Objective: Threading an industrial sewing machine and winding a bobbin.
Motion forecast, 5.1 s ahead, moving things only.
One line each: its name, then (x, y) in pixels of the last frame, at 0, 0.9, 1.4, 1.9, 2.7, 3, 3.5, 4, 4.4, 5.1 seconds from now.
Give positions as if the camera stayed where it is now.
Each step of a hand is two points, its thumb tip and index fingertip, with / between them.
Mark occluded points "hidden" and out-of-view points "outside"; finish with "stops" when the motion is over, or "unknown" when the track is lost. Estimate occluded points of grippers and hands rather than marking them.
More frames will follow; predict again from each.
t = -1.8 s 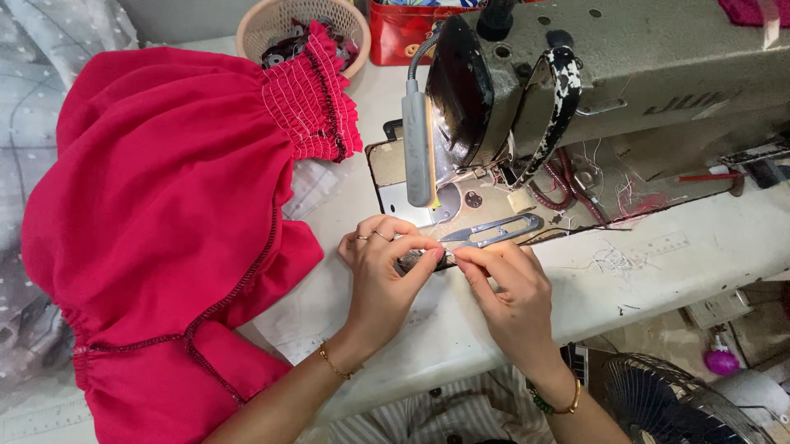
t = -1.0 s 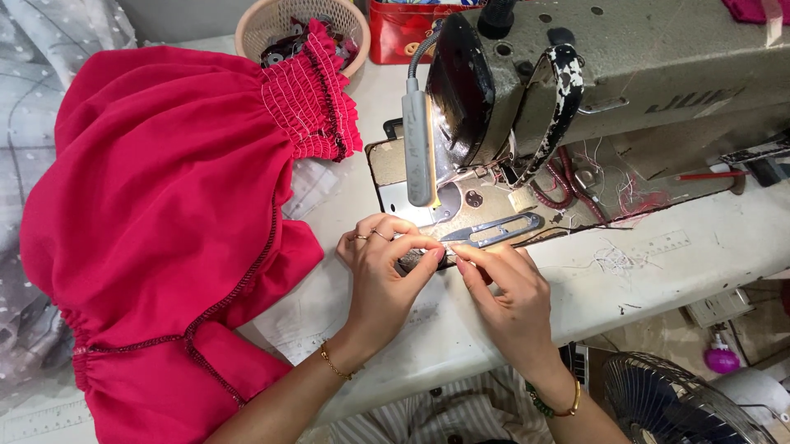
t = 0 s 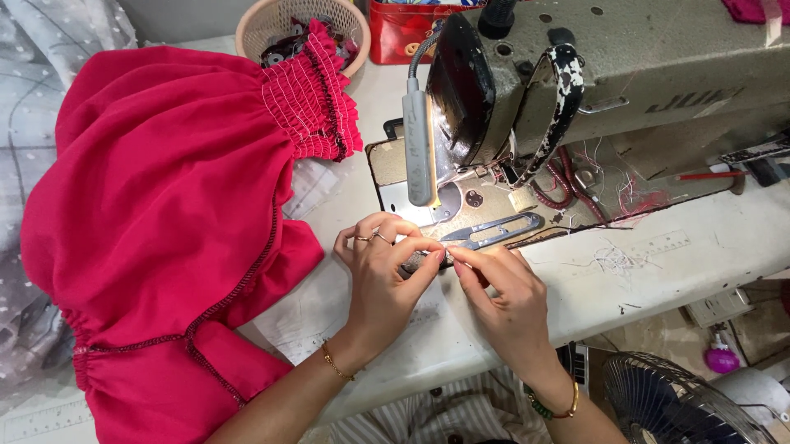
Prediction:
right hand: (459, 267)/(455, 248) (459, 267)/(455, 249) (459, 268)/(455, 246) (466, 262)/(461, 241) (457, 267)/(449, 243) (456, 263)/(452, 248) (471, 256)/(467, 250) (458, 264)/(456, 251) stops

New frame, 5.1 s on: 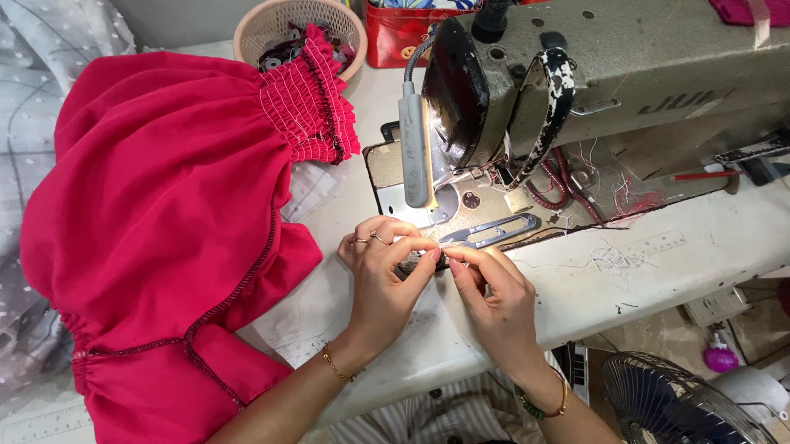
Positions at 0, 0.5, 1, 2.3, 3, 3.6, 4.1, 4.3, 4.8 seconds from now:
right hand: (456, 265)/(451, 248) (451, 266)/(453, 246) (453, 263)/(450, 244) (452, 265)/(451, 248) (456, 263)/(455, 246) (455, 266)/(453, 250) (452, 267)/(454, 257) (451, 267)/(455, 258) (470, 256)/(473, 245)

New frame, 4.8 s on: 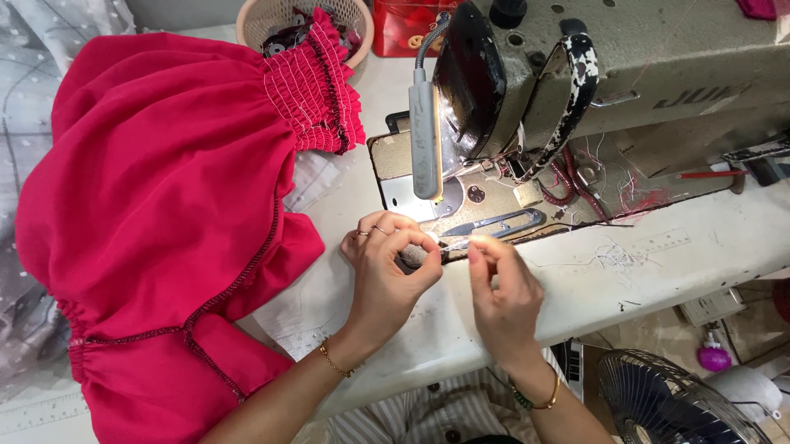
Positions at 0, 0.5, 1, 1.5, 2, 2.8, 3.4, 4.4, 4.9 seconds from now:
left hand: (438, 259)/(429, 256) (443, 255)/(435, 238) (447, 256)/(450, 250) (448, 260)/(439, 256) (445, 252)/(442, 250) (445, 253)/(438, 252) (450, 255)/(438, 232) (447, 252)/(440, 232) (449, 259)/(448, 252)
right hand: (474, 251)/(477, 240) (474, 251)/(481, 241) (461, 258)/(465, 248) (464, 257)/(469, 246) (476, 255)/(478, 248) (457, 255)/(457, 243) (475, 247)/(475, 243) (473, 250)/(476, 241) (461, 256)/(464, 246)

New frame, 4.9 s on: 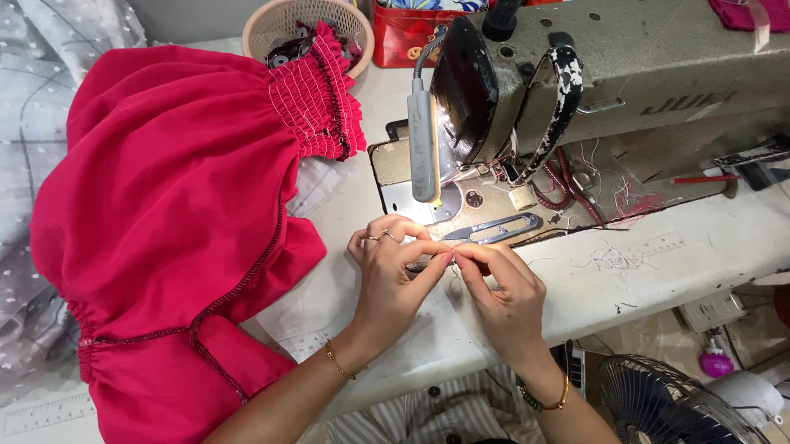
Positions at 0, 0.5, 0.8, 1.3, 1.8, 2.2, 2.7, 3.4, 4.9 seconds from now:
hand needle with dark thread: hidden hidden hidden hidden hidden hidden (517, 260) (780, 5) (739, 8)
right hand: (460, 259)/(463, 249) (479, 249)/(483, 243) (464, 258)/(468, 252) (477, 253)/(479, 245) (475, 257)/(475, 243) (462, 262)/(462, 250) (523, 263)/(522, 237) outside (455, 254)/(457, 245)

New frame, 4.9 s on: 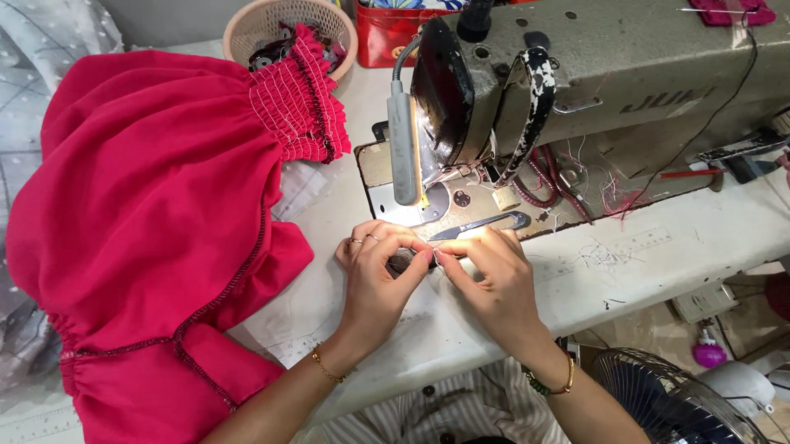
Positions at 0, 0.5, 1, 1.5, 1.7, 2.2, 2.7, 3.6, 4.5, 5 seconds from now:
white thread: (436, 252) (450, 250) (445, 257) stops
left hand: (430, 257)/(422, 255) (435, 262)/(425, 259) (441, 266)/(439, 260) (436, 262)/(436, 258) (438, 262)/(436, 258) (439, 264)/(437, 260) (443, 271)/(438, 266) (433, 261)/(434, 255) (442, 271)/(444, 256) (437, 269)/(439, 257)
right hand: (443, 261)/(445, 252) (464, 252)/(464, 248) (451, 261)/(451, 249) (458, 263)/(461, 251) (452, 263)/(455, 251) (459, 258)/(466, 254) (457, 261)/(464, 258) (460, 264)/(458, 262) stops

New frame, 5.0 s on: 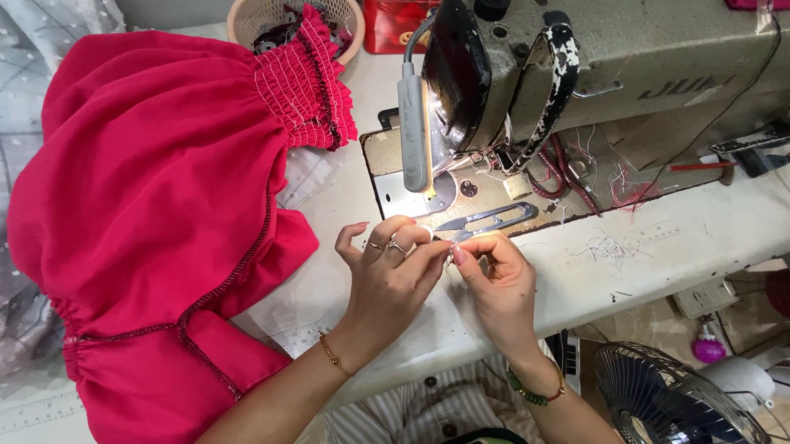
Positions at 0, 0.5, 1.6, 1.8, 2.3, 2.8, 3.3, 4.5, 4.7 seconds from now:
white thread: (452, 250) (447, 250) (440, 270) (444, 273) (439, 276) (442, 275) (445, 276) stops
left hand: (440, 260)/(443, 249) (432, 249)/(428, 246) (427, 283)/(427, 279) (429, 284)/(431, 281) (433, 286)/(433, 284) (426, 290)/(423, 288) (440, 295)/(438, 287) (448, 300)/(442, 286) (449, 302)/(444, 286)
right hand: (458, 254)/(459, 252) (468, 250)/(468, 245) (459, 289)/(462, 277) (460, 293)/(462, 279) (448, 288)/(451, 277) (463, 279)/(467, 271) (453, 289)/(453, 281) stops

